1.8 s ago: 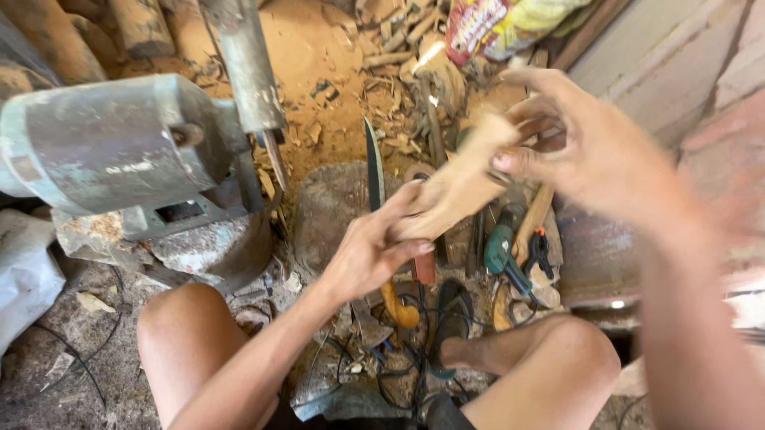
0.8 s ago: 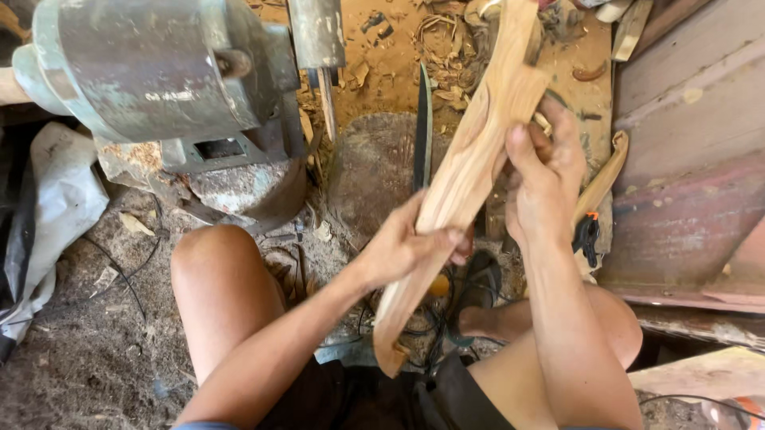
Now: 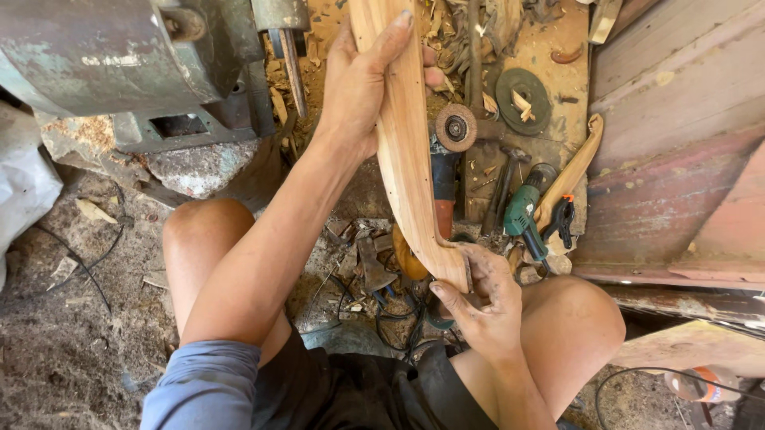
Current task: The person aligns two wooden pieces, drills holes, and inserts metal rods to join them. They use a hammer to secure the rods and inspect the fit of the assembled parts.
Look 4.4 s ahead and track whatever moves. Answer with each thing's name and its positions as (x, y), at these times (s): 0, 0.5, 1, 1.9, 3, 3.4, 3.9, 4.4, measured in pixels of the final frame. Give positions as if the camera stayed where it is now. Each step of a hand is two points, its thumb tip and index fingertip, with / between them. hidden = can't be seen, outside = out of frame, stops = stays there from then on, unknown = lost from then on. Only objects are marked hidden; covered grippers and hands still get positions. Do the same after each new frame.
carved wooden knife sheath: (399, 102) (403, 91) (405, 94) (426, 43) (401, 88) (425, 41) (461, 139) (472, 133)
left hand: (404, 19)/(398, 11) (404, 19)/(405, 25) (403, 22)/(408, 29) (448, 80)/(443, 62) (399, 35)/(415, 48) (422, 76)/(439, 82) (454, 206)/(475, 189) (463, 208)/(479, 177)
right hand: (437, 285)/(465, 246) (448, 280)/(472, 242) (444, 281)/(469, 242) (414, 272)/(435, 240) (411, 285)/(433, 244) (408, 276)/(429, 246) (397, 268)/(410, 241) (400, 273)/(412, 247)

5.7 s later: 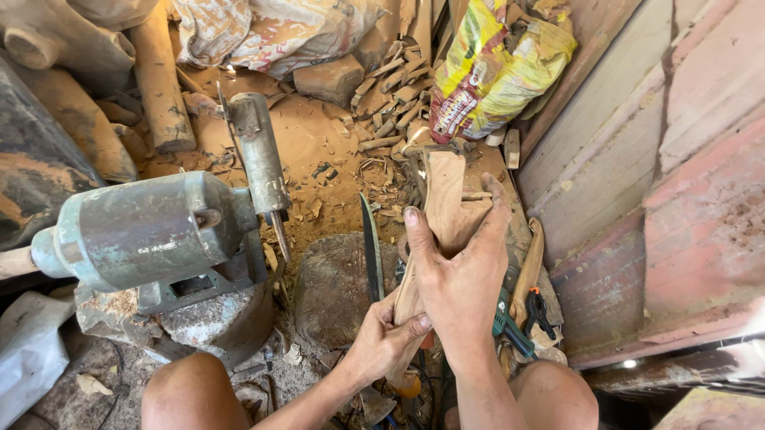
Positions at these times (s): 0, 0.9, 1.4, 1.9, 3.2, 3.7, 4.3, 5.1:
carved wooden knife sheath: (440, 233) (376, 212) (364, 225) (379, 216) (342, 225) (343, 202) (354, 204) (401, 208)
left hand: (430, 321)/(436, 298) (385, 244)/(403, 242) (373, 223)/(380, 224) (389, 225)/(399, 226) (331, 206)/(354, 205) (304, 201)/(369, 204) (335, 215)/(373, 214) (398, 263)/(412, 251)
right hand: (411, 213)/(487, 175) (400, 369)/(444, 308) (406, 382)/(447, 328) (409, 367)/(442, 340) (439, 377)/(470, 340) (439, 376)/(465, 352) (435, 379)/(462, 360) (433, 363)/(452, 345)

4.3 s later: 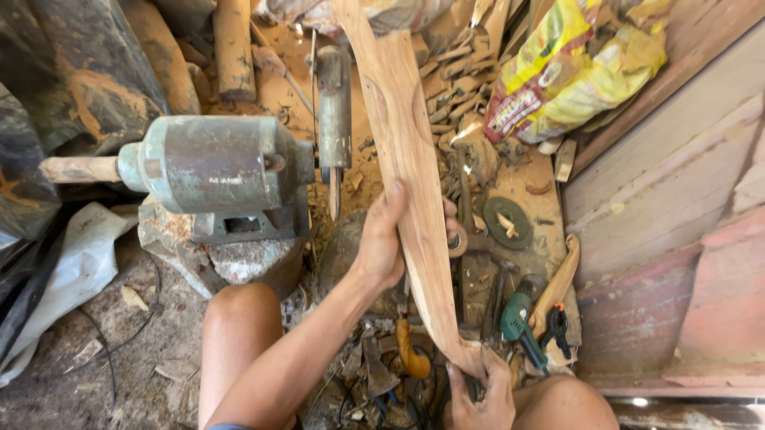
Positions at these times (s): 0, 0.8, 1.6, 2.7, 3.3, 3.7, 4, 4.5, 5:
carved wooden knife sheath: (411, 179) (452, 193) (460, 201) (418, 189) (423, 196) (432, 205) stops
left hand: (399, 185)/(433, 192) (457, 243)/(469, 235) (468, 248)/(475, 241) (416, 146)/(435, 154) (413, 144)/(430, 158) (420, 150)/(437, 161) (421, 154)/(437, 162) (419, 156)/(437, 167) (419, 152)/(442, 166)
right hand: (453, 365)/(484, 354) (447, 352)/(468, 339) (438, 356)/(459, 343) (473, 372)/(518, 343) (493, 366)/(530, 347) (499, 366)/(537, 349) (500, 368)/(538, 351) (500, 371)/(538, 357) (488, 379)/(538, 361)

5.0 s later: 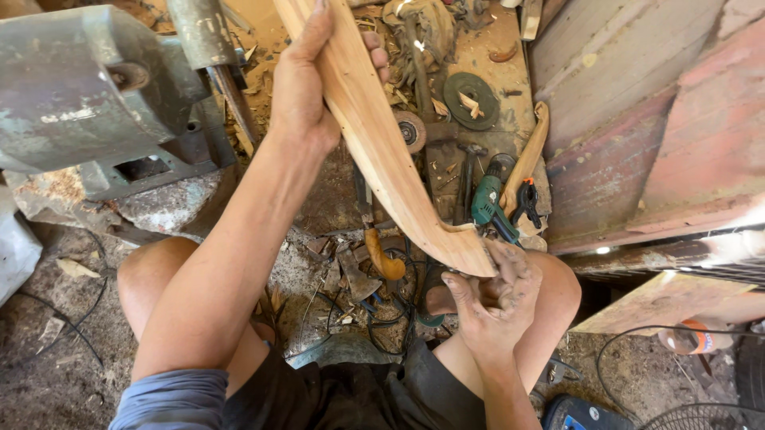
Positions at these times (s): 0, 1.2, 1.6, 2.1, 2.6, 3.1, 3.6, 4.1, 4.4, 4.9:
carved wooden knife sheath: (356, 96) (359, 56) (402, 156) (414, 182) (413, 201) (415, 205) (429, 202) stops
left hand: (323, 7)/(364, 28) (338, 87)/(381, 92) (385, 218)/(407, 196) (396, 241)/(410, 224) (393, 257)/(409, 244) (399, 256)/(402, 201) (403, 262)/(394, 199) (405, 261)/(396, 202) (406, 259)/(397, 201) (413, 256)/(393, 189)
right hand: (451, 278)/(502, 250) (387, 302)/(401, 273) (419, 232)/(440, 173) (458, 167)/(535, 87) (456, 174)/(505, 111) (465, 168)/(509, 124) (490, 164)/(522, 140) (490, 168)/(527, 137) (496, 170)/(526, 144) (514, 165)/(541, 136)

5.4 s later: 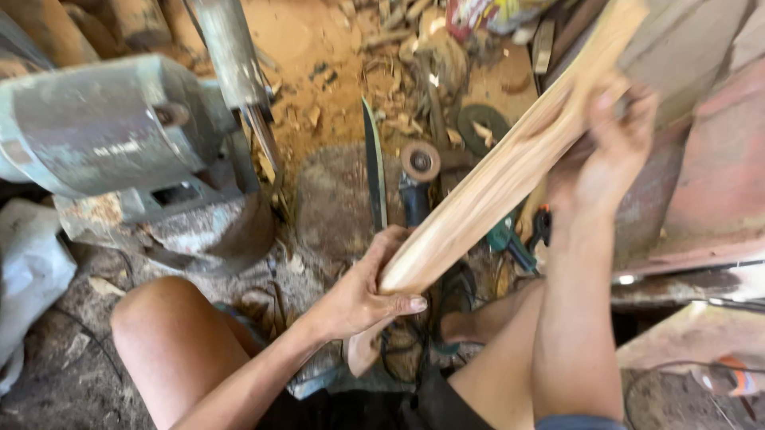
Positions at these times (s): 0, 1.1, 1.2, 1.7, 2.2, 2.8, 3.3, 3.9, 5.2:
carved wooden knife sheath: (488, 193) (512, 173) (517, 176) (508, 176) (476, 181) (437, 190) (392, 199) (341, 254) (336, 269)
green electric drill: (496, 225) (496, 225) (496, 225) (496, 225) (496, 225) (496, 225) (496, 225) (496, 225) (339, 267)
left hand: (423, 311)/(414, 241) (401, 289)/(394, 244) (403, 290)/(398, 246) (408, 280)/(411, 253) (420, 259)/(418, 246) (444, 197)/(441, 181) (394, 213)/(393, 199) (343, 262)/(339, 253) (337, 280)/(327, 267)
right hand: (602, 95)/(618, 90) (666, 84)/(665, 85) (667, 86)/(668, 87) (641, 83)/(646, 70) unknown

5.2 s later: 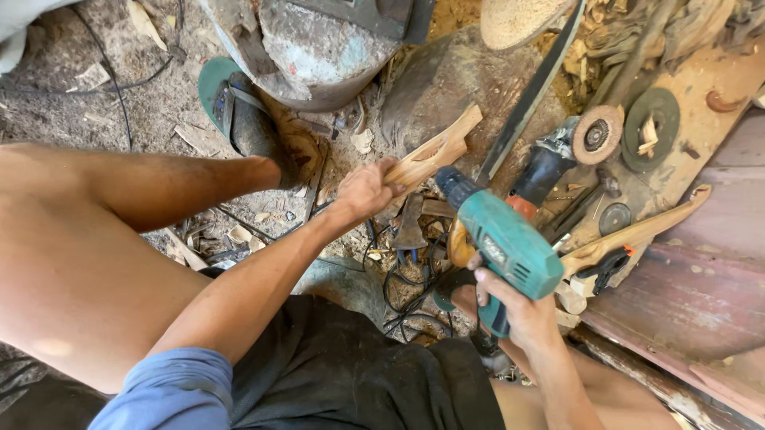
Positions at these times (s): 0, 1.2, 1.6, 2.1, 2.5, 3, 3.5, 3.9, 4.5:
carved wooden knife sheath: (404, 173) (399, 175) (401, 174) (401, 174) (401, 173) (398, 173) (399, 168) (413, 168) (414, 130)
green electric drill: (502, 239) (471, 228) (465, 225) (465, 225) (467, 222) (474, 229) (478, 224) (553, 255) (676, 237)
left hand: (400, 187)/(394, 163) (396, 184)/(394, 162) (381, 187)/(393, 162) (386, 188)/(395, 161) (379, 190)/(395, 164) (386, 187)/(392, 162) (385, 189)/(394, 159) (409, 181)/(399, 157) (420, 141)/(401, 110)
right hand: (480, 274)/(483, 246) (458, 267)/(460, 244) (452, 262)/(456, 249) (452, 263)/(458, 247) (450, 262)/(455, 246) (452, 267)/(456, 250) (446, 261)/(456, 228) (468, 287)/(472, 256) (622, 261)/(653, 242)

